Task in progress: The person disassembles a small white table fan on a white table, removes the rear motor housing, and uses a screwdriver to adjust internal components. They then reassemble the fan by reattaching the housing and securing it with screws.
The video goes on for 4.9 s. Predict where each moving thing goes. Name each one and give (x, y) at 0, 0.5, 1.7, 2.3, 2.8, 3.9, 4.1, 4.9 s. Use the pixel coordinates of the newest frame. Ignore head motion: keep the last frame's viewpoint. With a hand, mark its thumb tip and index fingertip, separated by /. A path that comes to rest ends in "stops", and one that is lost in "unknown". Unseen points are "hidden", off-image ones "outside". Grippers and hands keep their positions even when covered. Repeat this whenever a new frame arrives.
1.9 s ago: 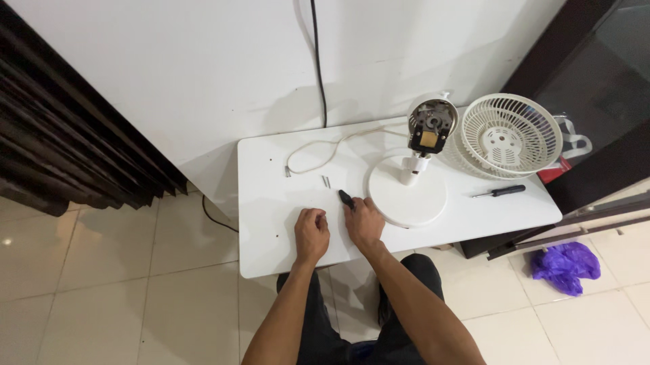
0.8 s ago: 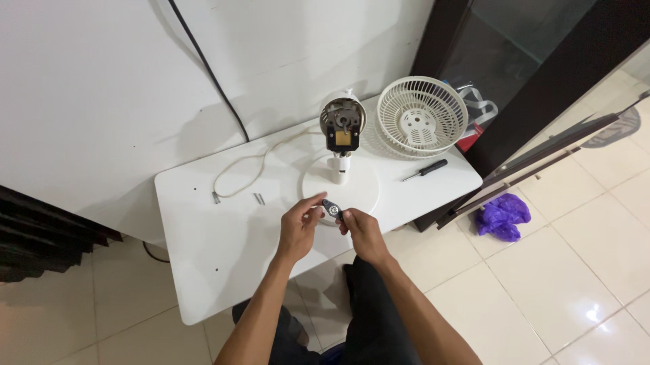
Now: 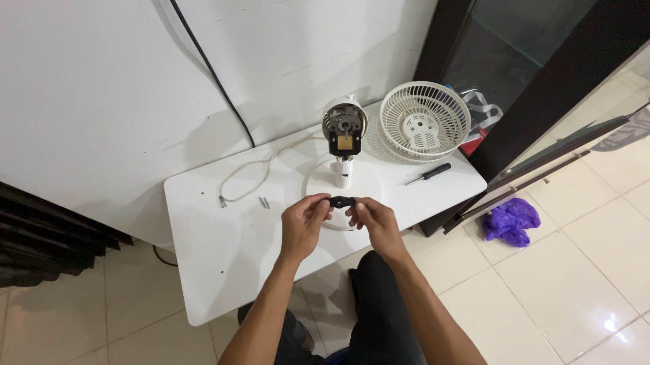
small black motor bracket: (341, 202) (346, 193) (348, 140) (346, 134) stops
left hand: (327, 203)/(330, 196) (334, 192)/(333, 184) (337, 140)/(337, 133) (332, 136)/(330, 131) (331, 133)/(329, 130) (336, 128)/(324, 109) stops
right hand: (359, 205)/(349, 202) (359, 196)/(359, 187) (362, 141)/(361, 136) (359, 137)/(362, 134) (360, 133)/(364, 128) (360, 132)/(365, 115) stops

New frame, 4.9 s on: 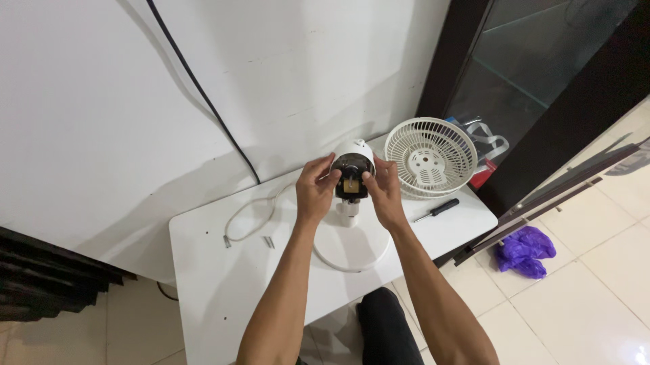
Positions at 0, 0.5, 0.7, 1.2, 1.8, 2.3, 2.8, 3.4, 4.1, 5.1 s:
left hand: (339, 170)/(331, 154) (338, 164)/(333, 163) (339, 171)/(328, 146) (339, 172)/(334, 151) (342, 170)/(337, 145) (336, 173)/(332, 147) (338, 181)/(329, 154) (324, 224)/(318, 203) (284, 281)/(283, 275) (243, 270)/(240, 265)
right hand: (366, 173)/(372, 162) (364, 173)/(371, 160) (363, 174)/(375, 151) (364, 174)/(371, 153) (362, 173)/(372, 150) (364, 174)/(374, 150) (366, 177)/(373, 156) (374, 216)/(380, 209) (311, 279)/(313, 276) (298, 284)/(300, 281)

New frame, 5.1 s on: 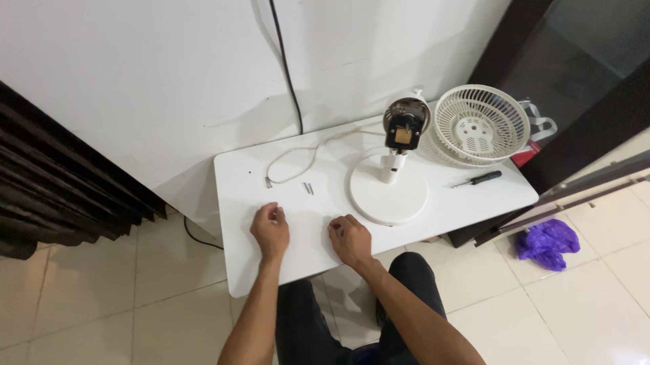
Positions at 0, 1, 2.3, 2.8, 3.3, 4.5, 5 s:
long silver screw: (269, 182) (264, 181) (328, 186) (384, 145) (394, 130) (397, 120) (399, 123)
left hand: (280, 209)/(277, 205) (266, 188)/(262, 186) (331, 192)/(327, 187) (382, 153)/(380, 149) (394, 135)/(391, 130) (395, 126)/(393, 122) (399, 125)/(397, 121)
right hand: (332, 229)/(334, 226) (302, 220)/(304, 216) (389, 217)/(390, 215) (436, 167)/(442, 157) (421, 133)/(444, 105) (408, 129)/(416, 90) (413, 129)/(416, 97)

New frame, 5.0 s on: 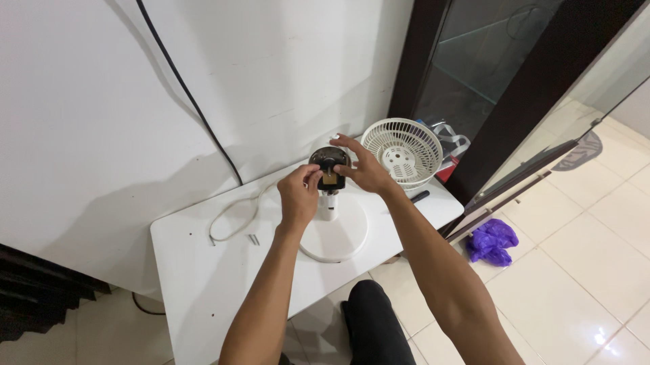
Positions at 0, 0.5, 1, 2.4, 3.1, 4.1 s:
left hand: (320, 171)/(317, 167) (319, 169)/(315, 169) (314, 169)/(310, 165) (317, 164)/(310, 157) (309, 171)/(305, 158) (279, 231)/(278, 226)
right hand: (336, 170)/(332, 142) (336, 168)/(331, 142) (335, 169)/(332, 143) (336, 168)/(332, 144) (338, 169)/(339, 139) (326, 231)/(331, 237)

